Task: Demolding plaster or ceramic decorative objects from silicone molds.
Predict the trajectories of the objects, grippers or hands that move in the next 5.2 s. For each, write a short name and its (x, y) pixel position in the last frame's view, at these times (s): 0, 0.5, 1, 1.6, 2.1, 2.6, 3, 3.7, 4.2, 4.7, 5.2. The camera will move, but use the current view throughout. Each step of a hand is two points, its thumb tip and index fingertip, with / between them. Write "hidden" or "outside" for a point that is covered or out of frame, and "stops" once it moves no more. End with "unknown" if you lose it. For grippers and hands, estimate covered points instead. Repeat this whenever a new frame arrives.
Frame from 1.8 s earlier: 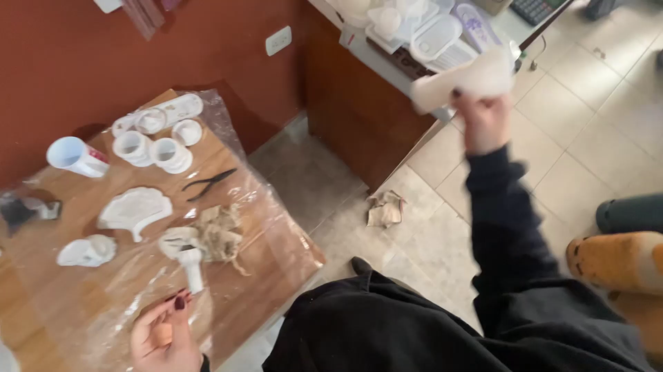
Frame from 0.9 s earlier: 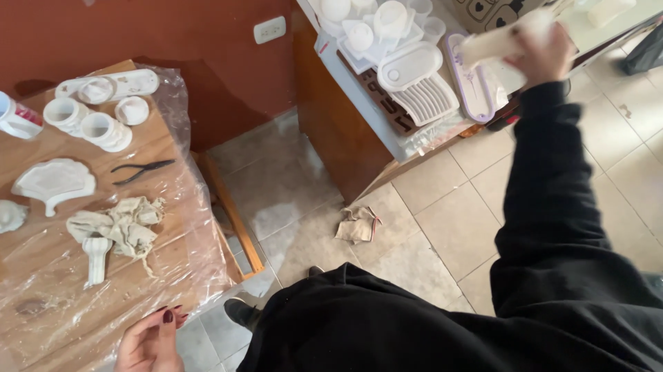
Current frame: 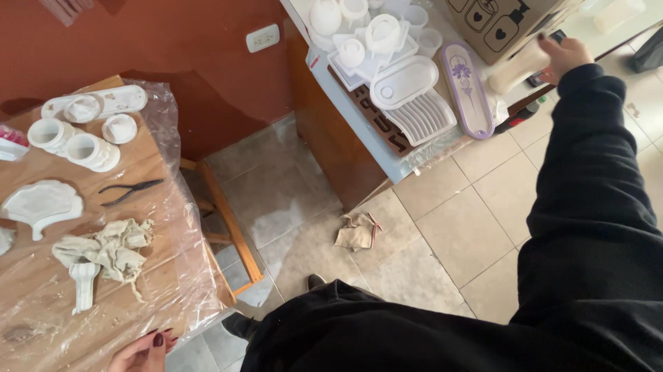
ribbed white plaster candlestick: (84, 284) (84, 284) (84, 284) (76, 286) (8, 337) (53, 321) (97, 297) (28, 370) outside outside outside
left hand: (157, 336)/(157, 335) (183, 345)/(174, 339) outside outside (80, 321)/(49, 316) (90, 331)/(22, 329) (117, 329)/(51, 321) (91, 371)/outside outside outside outside
right hand: (540, 38)/(547, 48) (486, 63)/(505, 72) (158, 260)/(138, 250) (135, 268)/(115, 262) (88, 284)/(93, 272) (106, 276)/(105, 277) (143, 255)/(141, 265) (110, 318)/(101, 304) (25, 303)/(7, 297) (44, 304)/(31, 296) (75, 301)/(63, 287)

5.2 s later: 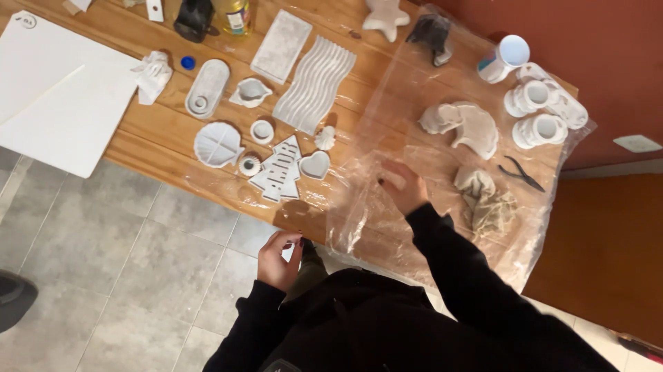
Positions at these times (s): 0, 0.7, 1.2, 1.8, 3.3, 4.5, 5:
star-shaped silicone mold with plaster cast: (385, 16) (385, 16) (385, 16) (385, 16) (385, 16) (410, 15) (524, 109)
left hand: (298, 242)/(299, 234) (374, 269)/(375, 261) (389, 254)/(384, 267) (389, 246)/(382, 261) (366, 272)/(362, 288) (310, 246)/(306, 262) (345, 255)/(336, 268)
right hand: (382, 181)/(385, 163) (457, 258)/(454, 249) (461, 262)/(458, 252) (462, 261)/(459, 251) (428, 226)/(435, 196) (403, 29)/outside (572, 110)/(482, 77)

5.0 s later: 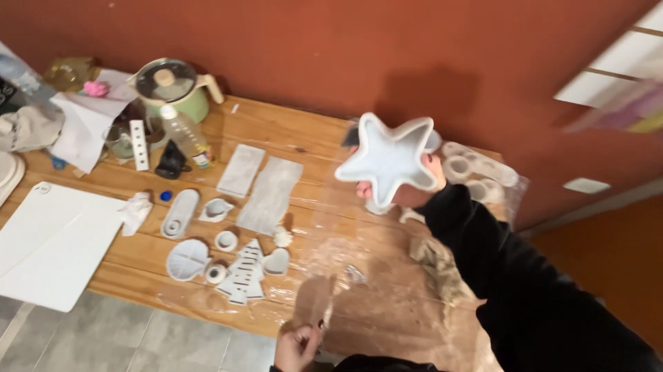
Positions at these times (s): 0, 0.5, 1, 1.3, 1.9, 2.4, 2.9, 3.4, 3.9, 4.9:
star-shaped silicone mold with plaster cast: (388, 160) (623, 348) outside (502, 335) (449, 297) (429, 289) (421, 287) (426, 297) (429, 294) (436, 304)
left hand: (320, 329)/(314, 346) (355, 333)/(347, 351) (432, 327)/(409, 267) (409, 294)/(392, 253) (398, 276)/(390, 263) (383, 265)/(380, 259) (372, 256)/(370, 261) (391, 273)/(383, 249) (385, 266)/(383, 249) (384, 271)/(376, 272)
right hand: (423, 153)/(363, 144) (555, 267)/(439, 208) (425, 317)/(468, 246) (443, 305)/(461, 241) (417, 283)/(411, 265) (406, 275)/(403, 262) (403, 276)/(400, 264) (403, 283)/(400, 268) (401, 281)/(401, 266) (402, 288)/(394, 276)

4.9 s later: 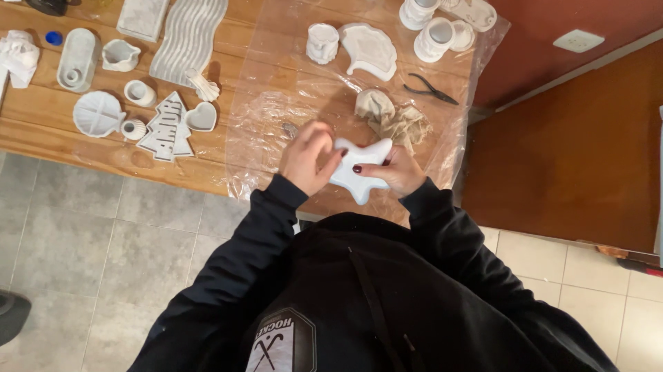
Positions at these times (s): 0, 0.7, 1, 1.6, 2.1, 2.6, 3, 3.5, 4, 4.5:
star-shaped silicone mold with plaster cast: (359, 169) (358, 168) (363, 149) (364, 153) (363, 157) (357, 163) (363, 143) (365, 151) (364, 150) (360, 153)
left hand: (338, 150)/(329, 150) (344, 144)/(342, 143) (337, 131)/(333, 133) (351, 135)/(343, 132) (346, 136)/(337, 126) (349, 140)/(347, 137) (341, 124)/(337, 127) (363, 141)/(351, 119) (343, 126)/(340, 127) (354, 152)/(356, 134)
right hand: (361, 170)/(356, 159) (361, 171)/(354, 158) (377, 158)/(368, 139) (367, 158)/(365, 141) (365, 159)/(365, 148) (361, 169)/(357, 153) (386, 152)/(367, 133) (367, 156)/(365, 143) (370, 152)/(367, 140) (364, 158)/(362, 146)

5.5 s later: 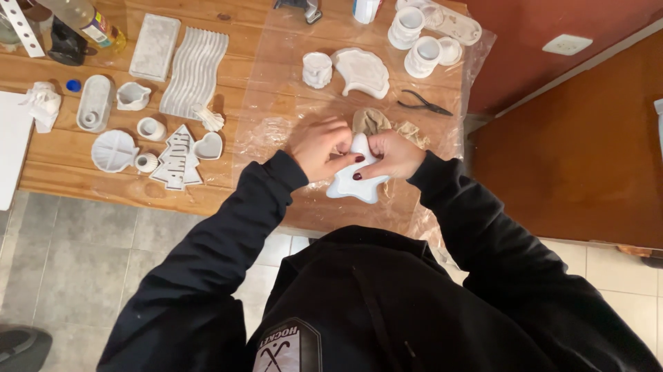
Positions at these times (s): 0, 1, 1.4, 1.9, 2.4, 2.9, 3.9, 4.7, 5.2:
star-shaped silicone mold with plaster cast: (357, 170) (361, 109) (369, 127) (370, 138) (368, 134) (374, 137) (367, 140) (381, 155) (354, 153)
left hand: (359, 160)/(338, 149) (341, 113)/(342, 112) (340, 126)/(340, 124) (352, 141)/(349, 127) (345, 127)/(344, 119) (345, 134)/(337, 114) (330, 135)/(329, 138) (329, 152)/(336, 143) (318, 143)/(363, 140)
right hand: (360, 178)/(353, 166) (365, 122)/(401, 86) (373, 133)/(370, 115) (366, 153)/(366, 136) (367, 151)/(368, 133) (372, 152)/(374, 131) (371, 152)/(368, 129) (392, 165)/(384, 134) (356, 169)/(353, 155)

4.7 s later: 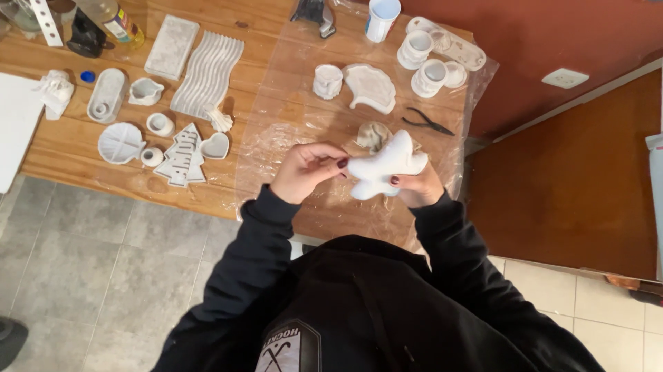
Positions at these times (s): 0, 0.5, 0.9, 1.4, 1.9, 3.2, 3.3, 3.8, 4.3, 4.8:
star-shaped silicone mold with plaster cast: (385, 166) (361, 163) (348, 161) (343, 170) (343, 169) (330, 156) (340, 156) (362, 169) (367, 163) (376, 157)
left hand: (336, 160)/(343, 153) (325, 152)/(369, 151) (324, 152)/(350, 145) (331, 167)/(351, 149) (334, 164)/(355, 144) (351, 172)/(332, 121) (356, 172)/(327, 118) (357, 174)/(333, 127) (356, 154)/(354, 151) (367, 165)/(355, 145)
right hand: (396, 177)/(389, 146) (362, 178)/(361, 165) (359, 163)/(353, 152) (348, 163)/(347, 160) (344, 165)/(343, 164) (367, 163)/(357, 153) (371, 166)/(357, 145) (376, 164)/(375, 137) (391, 164)/(375, 141) (378, 167)/(375, 149)

